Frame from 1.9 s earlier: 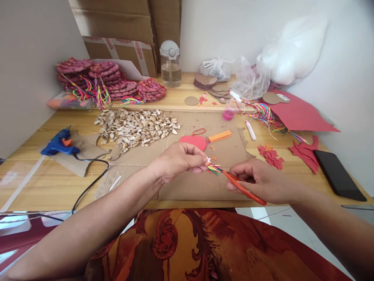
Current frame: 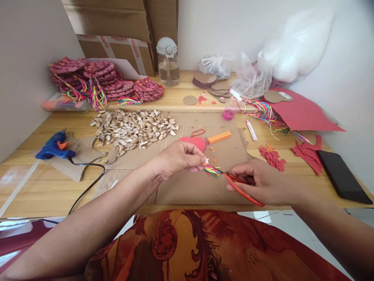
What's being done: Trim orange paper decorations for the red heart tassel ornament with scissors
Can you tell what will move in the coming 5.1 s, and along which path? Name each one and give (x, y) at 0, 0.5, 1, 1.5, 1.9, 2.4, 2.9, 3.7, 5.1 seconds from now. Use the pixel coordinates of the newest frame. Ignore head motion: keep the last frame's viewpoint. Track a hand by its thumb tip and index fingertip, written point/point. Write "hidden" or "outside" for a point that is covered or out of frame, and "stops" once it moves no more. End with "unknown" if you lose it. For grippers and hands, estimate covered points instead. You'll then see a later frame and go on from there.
orange-handled scissors: (236, 183) (222, 163) (221, 165) (245, 189) (243, 191) (240, 190) (238, 189) (239, 186) (224, 188)
small paper star cutout: (207, 161) (207, 162) (205, 160) (205, 167) (206, 170) (206, 170) (206, 170) (206, 169) (202, 158)
left hand: (207, 161)/(205, 162) (209, 163)/(204, 164) (209, 160)/(204, 162) (206, 169)/(203, 168) (208, 171)/(204, 171) (206, 171)/(204, 172) (206, 171)/(204, 172) (206, 171)/(205, 171) (206, 160)/(200, 162)
right hand: (231, 193)/(248, 192) (207, 169)/(208, 167) (209, 172)/(212, 173) (236, 198)/(244, 198) (234, 202)/(249, 201) (231, 202)/(250, 199) (231, 200)/(251, 196) (230, 196)/(253, 194) (213, 192)/(226, 196)

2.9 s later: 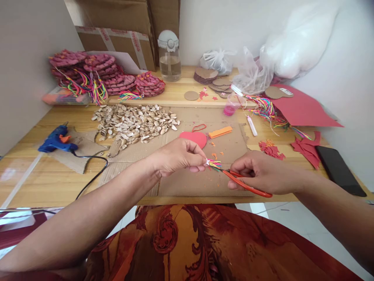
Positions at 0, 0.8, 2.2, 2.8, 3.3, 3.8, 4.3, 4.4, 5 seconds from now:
orange-handled scissors: (239, 180) (239, 177) (225, 179) (224, 178) (224, 177) (225, 176) (225, 175) (225, 175) (233, 178)
small paper star cutout: (208, 162) (208, 161) (204, 151) (204, 150) (205, 150) (205, 149) (206, 148) (206, 147) (208, 153)
left hand: (208, 163)/(206, 163) (208, 163)/(207, 163) (208, 152)/(202, 154) (207, 152)/(200, 153) (208, 150)/(203, 152) (207, 149)/(203, 151) (209, 149)/(205, 151) (210, 148)/(205, 152) (211, 154)/(206, 157)
right hand: (232, 190)/(252, 187) (231, 186)/(254, 185) (214, 183)/(227, 187) (215, 180)/(228, 187) (216, 178)/(229, 186) (215, 177)/(231, 185) (218, 176)/(223, 185) (217, 176)/(222, 184) (221, 178)/(223, 187)

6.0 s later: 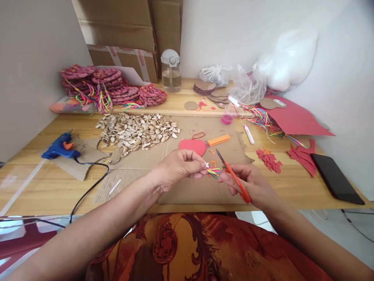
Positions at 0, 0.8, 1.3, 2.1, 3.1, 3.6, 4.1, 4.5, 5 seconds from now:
orange-handled scissors: (233, 176) (226, 167) (233, 162) (231, 164) (240, 187) (239, 189) (238, 187) (237, 184) (231, 185)
small paper star cutout: (207, 165) (211, 174) (216, 162) (213, 163) (209, 168) (209, 167) (208, 168) (207, 166) (202, 157)
left hand: (210, 167)/(205, 168) (211, 175)/(210, 177) (216, 168)/(213, 163) (215, 164)/(211, 166) (210, 168)/(208, 168) (209, 168)/(208, 169) (208, 169)/(208, 170) (209, 168)/(207, 169) (205, 157)/(201, 159)
right hand: (219, 178)/(222, 184) (213, 173)/(215, 176) (220, 161)/(219, 167) (216, 163)/(216, 171) (231, 194)/(237, 198) (230, 195)/(248, 196) (229, 194)/(252, 195) (228, 192)/(254, 194) (220, 188)/(233, 193)

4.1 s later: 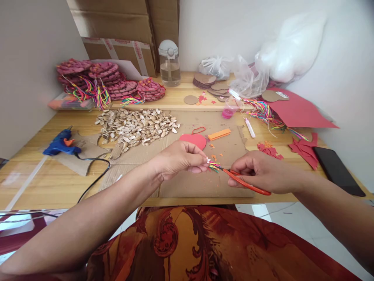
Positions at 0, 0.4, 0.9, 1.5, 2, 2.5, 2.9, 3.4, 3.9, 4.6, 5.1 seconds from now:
orange-handled scissors: (239, 179) (238, 177) (232, 177) (222, 177) (222, 175) (222, 175) (223, 173) (220, 171) stops
small paper star cutout: (209, 161) (208, 159) (202, 150) (202, 149) (203, 149) (203, 148) (203, 149) (207, 146) stops
left hand: (209, 162)/(208, 163) (210, 161)/(207, 162) (205, 150)/(201, 153) (204, 150)/(201, 153) (205, 149)/(202, 152) (206, 149)/(202, 152) (205, 149)/(201, 152) (208, 148)/(208, 151) stops
right hand: (230, 186)/(253, 187) (228, 184)/(254, 185) (221, 181)/(233, 185) (211, 179)/(215, 186) (211, 176)/(214, 184) (212, 175)/(213, 183) (214, 173)/(218, 182) (209, 168)/(214, 179) (206, 169)/(215, 179) (207, 169)/(213, 178) (208, 170)/(211, 178)

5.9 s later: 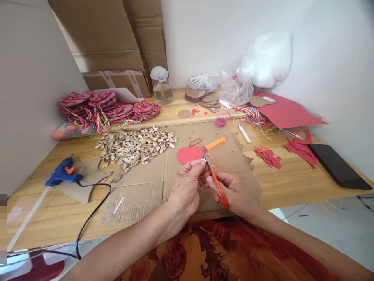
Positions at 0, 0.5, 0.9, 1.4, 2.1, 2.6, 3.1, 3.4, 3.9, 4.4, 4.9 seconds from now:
orange-handled scissors: (217, 183) (217, 183) (223, 181) (236, 187) (238, 186) (239, 185) (238, 185) (239, 185) (240, 172) (218, 173) (219, 176)
small paper star cutout: (205, 159) (204, 159) (205, 161) (207, 174) (207, 176) (208, 177) (207, 177) (208, 178) (207, 177) (209, 185) (211, 186)
left hand: (205, 162)/(205, 166) (207, 161)/(206, 165) (207, 162)/(207, 164) (210, 173)/(204, 174) (210, 178)/(207, 177) (210, 178)/(208, 177) (210, 179)/(206, 178) (210, 179)/(206, 179) (209, 177)/(206, 177) (206, 188)/(208, 187) (206, 189)/(211, 189)
right hand: (206, 181)/(213, 191) (206, 183)/(211, 190) (214, 182)/(217, 189) (229, 197)/(248, 192) (234, 196)/(253, 191) (233, 194)/(255, 190) (232, 191)/(255, 190) (233, 193)/(256, 190) (231, 180)/(248, 183) (212, 187)/(221, 185) (213, 188)/(216, 187)

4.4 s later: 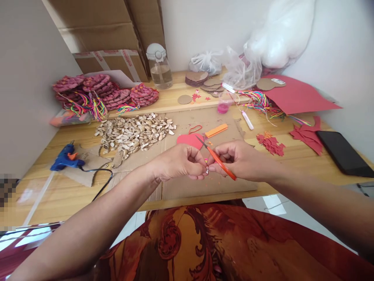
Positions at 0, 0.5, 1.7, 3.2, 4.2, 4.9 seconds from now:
orange-handled scissors: (217, 158) (218, 162) (221, 154) (220, 156) (219, 157) (222, 152)
small paper star cutout: (207, 170) (209, 171) (206, 160) (205, 160) (206, 165) (207, 159)
left hand: (204, 173)/(206, 173) (204, 174)/(209, 174) (207, 161)/(205, 164) (206, 159)/(204, 162) (207, 167)/(204, 170) (211, 162)/(207, 161)
right hand: (210, 172)/(219, 170) (211, 173)/(215, 173) (208, 165)/(209, 163) (208, 161)/(210, 166) (206, 168)/(209, 167) (210, 158)/(212, 161)

